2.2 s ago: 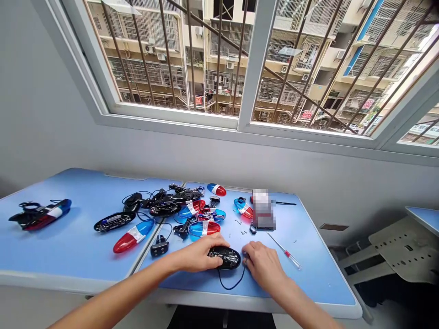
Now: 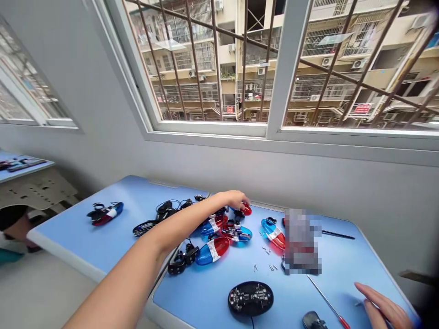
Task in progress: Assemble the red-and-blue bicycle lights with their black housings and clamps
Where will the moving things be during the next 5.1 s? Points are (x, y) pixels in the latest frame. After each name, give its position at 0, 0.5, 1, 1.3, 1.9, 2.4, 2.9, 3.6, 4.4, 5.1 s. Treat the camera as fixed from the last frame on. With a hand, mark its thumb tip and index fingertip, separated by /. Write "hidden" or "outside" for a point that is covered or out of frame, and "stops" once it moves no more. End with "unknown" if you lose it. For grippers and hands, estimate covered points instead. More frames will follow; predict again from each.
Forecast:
blue and silver battery: hidden hidden hidden hidden (232, 286) (230, 278) (247, 298) (260, 315) (258, 301) (248, 301)
left hand: (246, 208)/(247, 205) (230, 199)/(231, 196) (227, 200)/(229, 197) (223, 209)/(238, 206) (227, 290)/(247, 285) (224, 284)/(236, 262) (251, 300)/(254, 282) (237, 325)/(248, 278) (242, 314)/(254, 275) (241, 309)/(252, 275)

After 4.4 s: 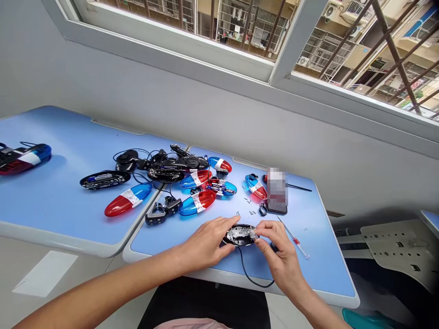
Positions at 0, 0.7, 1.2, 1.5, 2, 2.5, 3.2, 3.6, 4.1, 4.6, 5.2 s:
black oval light housing with circuit board: (240, 235) (238, 233) (236, 232) (237, 231) (239, 228) (241, 228) (238, 229) (237, 230) (236, 231) (233, 229) (233, 227)
blue and silver battery: (250, 237) (240, 237) (236, 236) (236, 235) (239, 234) (242, 232) hidden hidden hidden (235, 234) (236, 234)
left hand: (231, 246)/(243, 218) (230, 243)/(240, 219) (230, 243)/(240, 222) (230, 240)/(240, 220) (230, 238)/(242, 220) (236, 230)/(241, 217) (242, 235)/(241, 221) (238, 233)/(240, 222) (234, 242)/(244, 222) (228, 240)/(233, 230) (231, 243)/(230, 231)
right hand: (260, 237)/(253, 234) (254, 236)/(243, 239) (251, 236)/(242, 236) (249, 235)/(240, 237) (246, 235)/(238, 238) (259, 228)/(254, 226) (251, 234)/(244, 229) (250, 233)/(244, 229) (251, 232)/(243, 228) (246, 236)/(242, 225) (243, 231)/(245, 231)

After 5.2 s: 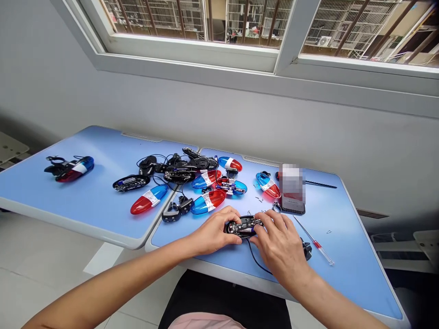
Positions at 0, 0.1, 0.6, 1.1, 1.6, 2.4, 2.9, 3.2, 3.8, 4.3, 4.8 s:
blue and silver battery: (246, 234) (246, 233) (246, 235) (251, 228) (245, 224) (241, 225) (243, 226) (245, 226) (247, 227) (243, 227) (239, 227)
left hand: (241, 243)/(240, 231) (242, 241)/(239, 230) (240, 237)/(241, 226) (239, 234)/(243, 221) (240, 231)/(245, 213) (238, 229)/(244, 210) (235, 227)/(245, 209) (241, 225)/(246, 206) (242, 222)/(246, 213) (248, 226)/(245, 215) (240, 237)/(246, 210)
right hand: (253, 232)/(255, 232) (253, 230)/(256, 230) (253, 233)/(254, 234) (255, 226)/(258, 228) (260, 223)/(251, 221) (255, 225)/(245, 223) (249, 228)/(238, 221) (250, 230)/(238, 226) (261, 220)/(253, 218) (261, 223)/(250, 225) (259, 223)/(251, 224)

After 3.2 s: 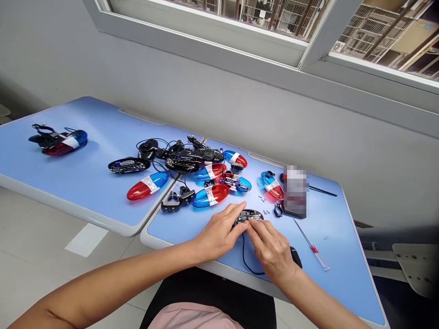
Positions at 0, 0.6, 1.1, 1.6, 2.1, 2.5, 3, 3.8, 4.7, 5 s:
black oval light housing with circuit board: (247, 218) (247, 222) (246, 222) (242, 222) (243, 224) (250, 225) stops
left hand: (244, 224)/(250, 205) (245, 221)/(249, 212) (250, 226)/(248, 214) (242, 236)/(249, 209) (240, 230)/(250, 213) (246, 236)/(256, 217) (248, 240)/(259, 215) (248, 238)/(261, 216) (253, 241)/(261, 216) (250, 241)/(260, 216)
right hand: (254, 231)/(242, 225) (264, 221)/(257, 218) (264, 224)/(253, 225) (263, 224)/(253, 224) (264, 231)/(254, 229) (287, 190)/(279, 188) (270, 159)/(265, 161) (238, 151)/(238, 146) (245, 158)/(241, 160) (247, 180)/(248, 179)

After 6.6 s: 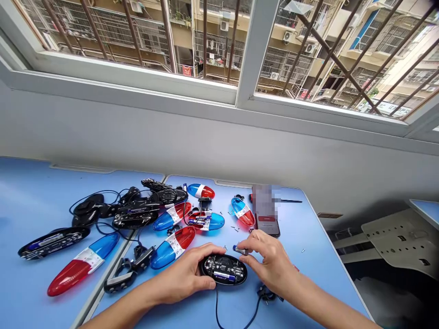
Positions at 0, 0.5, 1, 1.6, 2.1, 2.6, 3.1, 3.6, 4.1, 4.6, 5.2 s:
blue and silver battery: (224, 276) (224, 275) (223, 274) (226, 264) (224, 272) (223, 270) (221, 274) (220, 276) (222, 278) (221, 277) (220, 275)
blue and silver battery: (241, 249) (251, 238) (242, 242) (246, 251) (247, 253) (231, 245) (220, 256) (218, 259) (219, 259) (219, 262) (219, 246)
left hand: (213, 287)/(228, 256) (214, 287)/(226, 253) (211, 287)/(225, 254) (217, 276)/(225, 245) (211, 280)/(225, 246) (211, 276)/(222, 254) (211, 273)/(223, 252) (220, 258)/(221, 254) (218, 262)/(220, 255) (220, 261)/(222, 257) (218, 259)/(220, 252)
right hand: (242, 253)/(236, 250) (250, 229)/(251, 237) (242, 246)/(244, 259) (245, 255)/(246, 263) (247, 252)/(243, 250) (231, 244)/(228, 244) (223, 256)/(222, 257) (223, 257)/(222, 261) (231, 257)/(230, 267) (224, 259)/(223, 261) (227, 251)/(217, 259)

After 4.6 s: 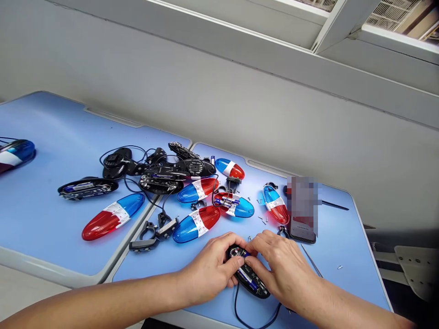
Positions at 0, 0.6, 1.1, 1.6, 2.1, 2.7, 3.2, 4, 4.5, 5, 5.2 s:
black oval light housing with circuit board: (248, 271) (247, 266) (248, 267) (246, 264) (245, 260) (244, 261) (246, 272) (247, 272) (245, 263) stops
blue and silver battery: (246, 259) (249, 244) (249, 243) (247, 254) (247, 254) (247, 255) (248, 258) (257, 249) (256, 251) (253, 252) (248, 254)
left hand: (248, 260)/(248, 253) (244, 256)/(246, 246) (243, 255)/(246, 248) (242, 253)/(247, 235) (242, 249)/(245, 229) (241, 247)/(244, 230) (245, 258)/(250, 238) (246, 258)/(244, 244) (245, 254)/(242, 244) (244, 256)/(243, 239) (244, 255)/(242, 240)
right hand: (251, 257)/(249, 257) (259, 253)/(244, 256) (252, 251)/(244, 253) (249, 263)/(249, 256) (244, 254)/(242, 246) (243, 264)/(242, 251) (241, 261)/(248, 261) (251, 252)/(251, 239) (252, 243)/(253, 237) (253, 256)/(254, 248) (252, 260)/(246, 252)

